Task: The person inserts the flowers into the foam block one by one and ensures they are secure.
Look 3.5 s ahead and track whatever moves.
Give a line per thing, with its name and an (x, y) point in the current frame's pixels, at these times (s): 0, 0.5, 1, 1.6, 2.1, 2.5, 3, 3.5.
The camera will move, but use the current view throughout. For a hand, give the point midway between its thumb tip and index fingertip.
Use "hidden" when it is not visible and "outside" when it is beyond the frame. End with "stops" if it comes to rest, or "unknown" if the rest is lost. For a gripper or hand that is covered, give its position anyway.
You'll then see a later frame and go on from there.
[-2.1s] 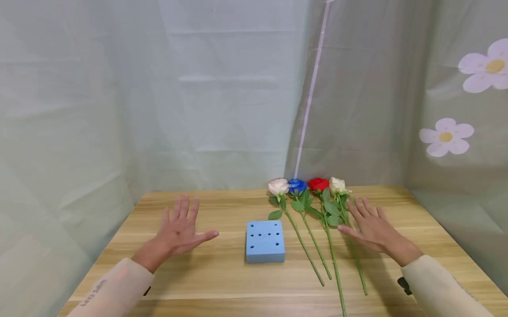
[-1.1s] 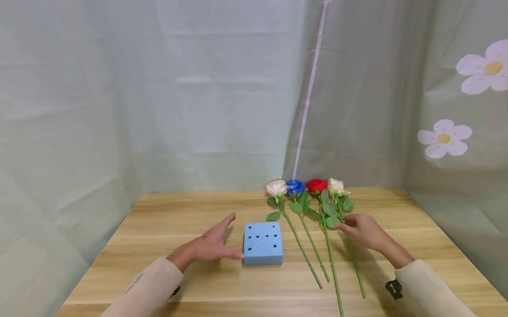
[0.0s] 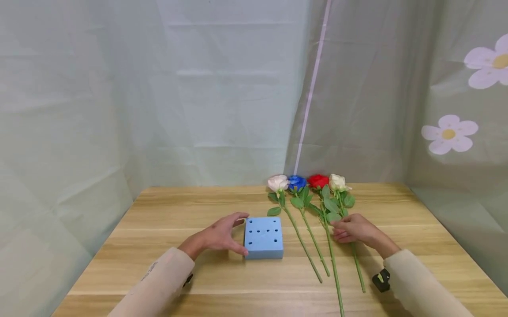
red rose: (325, 217) (325, 217) (324, 217) (325, 214) (327, 201) (329, 191) (326, 177) (324, 167)
right hand: (325, 229) (320, 233) (316, 235) (317, 231) (318, 220) (318, 210) (315, 198) (311, 187)

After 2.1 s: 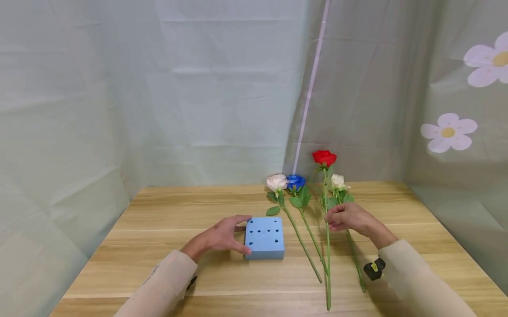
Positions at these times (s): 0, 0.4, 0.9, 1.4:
red rose: (326, 201) (329, 191) (326, 177) (323, 166)
right hand: (317, 220) (318, 210) (314, 198) (311, 187)

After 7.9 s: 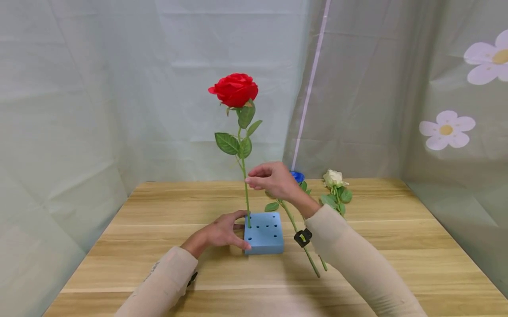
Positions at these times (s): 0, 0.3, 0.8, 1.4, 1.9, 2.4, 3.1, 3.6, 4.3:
right hand: (239, 179) (244, 181) (257, 184) (269, 187) (279, 188) (287, 189) (297, 192) (308, 195) (321, 202)

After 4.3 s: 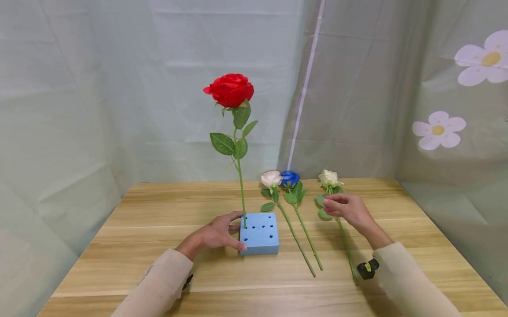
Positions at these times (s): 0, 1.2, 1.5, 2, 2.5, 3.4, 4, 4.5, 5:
cream white rose: (338, 218) (338, 218) (338, 218) (338, 218) (332, 208) (331, 206) (331, 199) (331, 191) (324, 188)
right hand: (317, 201) (334, 214) (336, 217) (334, 221) (330, 223) (326, 223) (324, 216) (322, 211) (315, 206)

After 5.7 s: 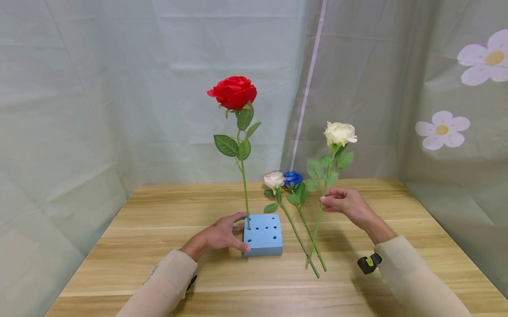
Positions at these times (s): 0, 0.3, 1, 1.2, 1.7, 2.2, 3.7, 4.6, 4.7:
cream white rose: (328, 174) (326, 171) (326, 164) (324, 162) (317, 157) (309, 153) (287, 149) (276, 150) (276, 150)
right hand: (314, 200) (313, 197) (311, 192) (310, 189) (304, 182) (295, 179) (273, 176) (262, 176) (261, 176)

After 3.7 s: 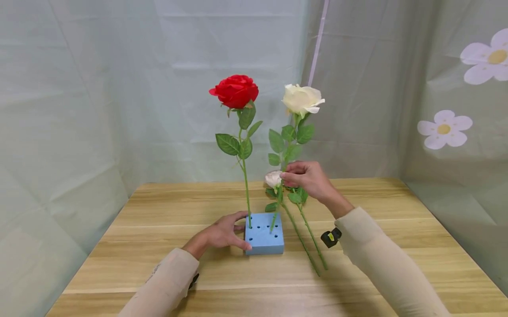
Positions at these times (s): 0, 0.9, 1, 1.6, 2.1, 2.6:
cream white rose: (289, 148) (278, 149) (277, 149) (273, 152) (271, 154) (270, 158)
right hand: (274, 175) (263, 175) (262, 175) (258, 178) (257, 180) (255, 184)

